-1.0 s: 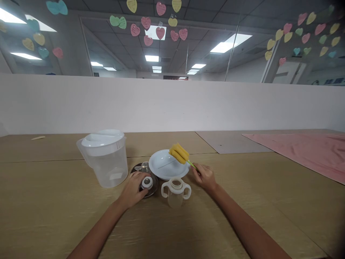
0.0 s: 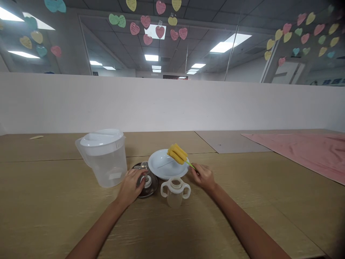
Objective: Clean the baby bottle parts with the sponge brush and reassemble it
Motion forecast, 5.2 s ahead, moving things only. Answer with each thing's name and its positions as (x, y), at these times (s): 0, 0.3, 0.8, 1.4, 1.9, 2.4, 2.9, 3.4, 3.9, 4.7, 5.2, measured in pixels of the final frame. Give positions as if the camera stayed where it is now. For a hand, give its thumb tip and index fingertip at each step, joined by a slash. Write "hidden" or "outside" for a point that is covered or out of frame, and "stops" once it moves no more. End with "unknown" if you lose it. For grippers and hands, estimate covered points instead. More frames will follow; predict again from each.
left hand: (145, 178)/(148, 172) (144, 178)/(148, 172) (141, 178)/(148, 171) (146, 176)/(149, 173) (145, 178)/(148, 174) (145, 178)/(148, 175) (145, 178)/(149, 177) (144, 178)/(149, 173) (144, 178)/(148, 177) stops

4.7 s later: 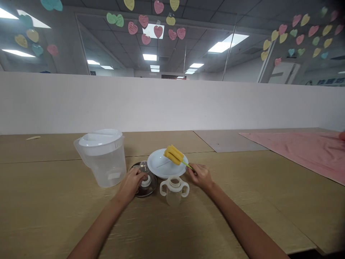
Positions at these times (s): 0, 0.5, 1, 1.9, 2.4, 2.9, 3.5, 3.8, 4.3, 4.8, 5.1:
yellow sponge brush with green handle: (182, 160) (182, 162) (182, 162) (193, 159) (201, 154) (186, 119) (177, 132) (175, 139) (176, 143) (200, 142) (197, 165)
baby bottle with white handles: (174, 191) (174, 191) (174, 191) (173, 191) (177, 197) (151, 139) (146, 138) (156, 143) (156, 146) (160, 147) (175, 154)
left hand: (144, 176)/(147, 178) (145, 176)/(147, 179) (144, 176)/(148, 170) (174, 194)/(170, 179) (184, 206)/(181, 189) (158, 142)/(150, 129) (151, 140)/(149, 127) (159, 147)/(161, 135) (156, 151)/(160, 141) (162, 151)/(162, 141) (179, 151)/(176, 143)
right hand: (189, 168)/(187, 167) (189, 168)/(187, 167) (189, 168)/(187, 167) (191, 166)/(190, 165) (194, 164)/(191, 162) (193, 136)/(188, 134) (190, 142)/(189, 143) (184, 145)/(183, 146) (184, 148)/(183, 150) (202, 148)/(197, 146) (194, 169)/(194, 169)

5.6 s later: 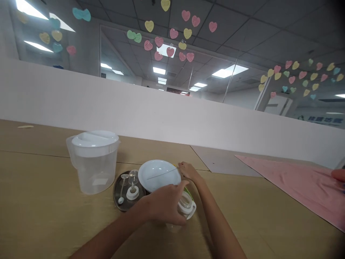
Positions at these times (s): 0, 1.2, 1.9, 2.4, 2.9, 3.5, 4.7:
baby bottle with white handles: (181, 213) (170, 212) stops
weighted straw with round disc: (122, 188) (119, 189) (156, 166) (159, 163) (161, 159) (160, 158) (165, 164)
thin wire straw brush: (163, 173) (165, 163) (186, 163) (183, 157) (180, 155) (179, 151) (188, 153)
left hand: (184, 222)/(191, 183) (130, 176)/(130, 177) (160, 164)/(160, 165) (164, 164)/(164, 164) (165, 159)/(165, 159) (166, 158)/(167, 157) (171, 165)/(172, 166)
right hand: (180, 164)/(179, 172) (165, 153)/(162, 165) (185, 155)/(175, 164) (186, 146)/(177, 161) (178, 146)/(166, 160) (183, 144)/(173, 153) (205, 139)/(194, 146)

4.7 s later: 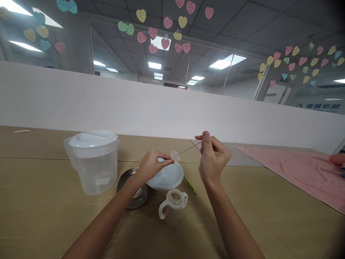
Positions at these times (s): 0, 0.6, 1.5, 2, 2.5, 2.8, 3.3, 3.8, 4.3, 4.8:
white collar with nipple: (137, 192) (137, 192) (137, 192) (137, 192) (137, 192) (137, 177) (174, 156) (176, 159) (184, 178) (175, 193)
weighted straw with round disc: (167, 160) (160, 178) (180, 179) (178, 178) (178, 198) (178, 198) (178, 198) (178, 198) (176, 198) hidden
thin wire straw brush: (190, 147) (181, 151) hidden hidden (167, 175) stops
left hand: (173, 160)/(174, 162) (160, 179)/(159, 183) (181, 171)/(180, 180) (176, 175)/(175, 182) unknown
right hand: (207, 132)/(196, 140) (186, 137)/(183, 145) (179, 150)/(179, 155) (172, 170)/(171, 164) (170, 192)/(167, 172) (167, 179)/(167, 162) (164, 163)/(160, 145) (169, 163)/(162, 156) (177, 176)/(178, 176) (170, 196)/(174, 185)

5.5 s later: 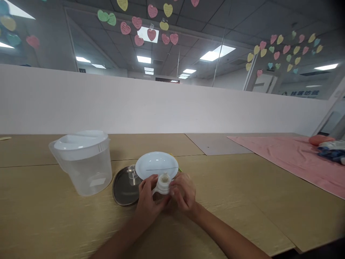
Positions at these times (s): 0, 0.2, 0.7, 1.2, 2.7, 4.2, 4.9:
clear dome bottle cap: (133, 174) (133, 174) (133, 174) (133, 174) (133, 174) (168, 195) (164, 178)
left hand: (168, 195)/(159, 179) (166, 194)/(160, 180) (166, 194)/(162, 180) (165, 195)/(161, 181) (165, 194)/(161, 175) (159, 208)/(165, 204) (162, 194)/(157, 171)
right hand: (176, 189)/(171, 188) (170, 200)/(164, 195) (173, 194)/(172, 185) (171, 202)/(167, 196) (163, 185)/(166, 175) (170, 195)/(169, 186) (164, 188)/(166, 170)

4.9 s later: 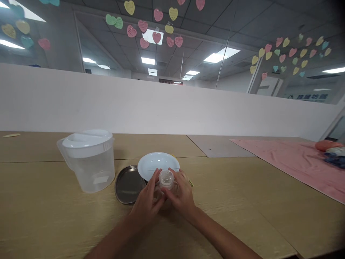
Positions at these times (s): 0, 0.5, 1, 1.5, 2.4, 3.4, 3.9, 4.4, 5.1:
clear dome bottle cap: (166, 178) (168, 179) (167, 179) (167, 179) (169, 178) (186, 167) (172, 169) (168, 171) (154, 169)
left hand: (163, 194)/(159, 171) (163, 193)/(162, 173) (163, 192)/(162, 175) (164, 192)/(164, 179) (165, 199)/(164, 178) (167, 200)/(166, 177) (169, 201)/(166, 177) (168, 201)/(166, 177) (163, 197)/(165, 178)
right hand: (165, 187)/(168, 170) (166, 185)/(168, 173) (165, 187)/(169, 172) (164, 187)/(169, 175) (167, 184)/(170, 173) (181, 175)/(189, 162) (174, 172)/(179, 161) (176, 172)/(171, 166) (165, 191)/(168, 175)

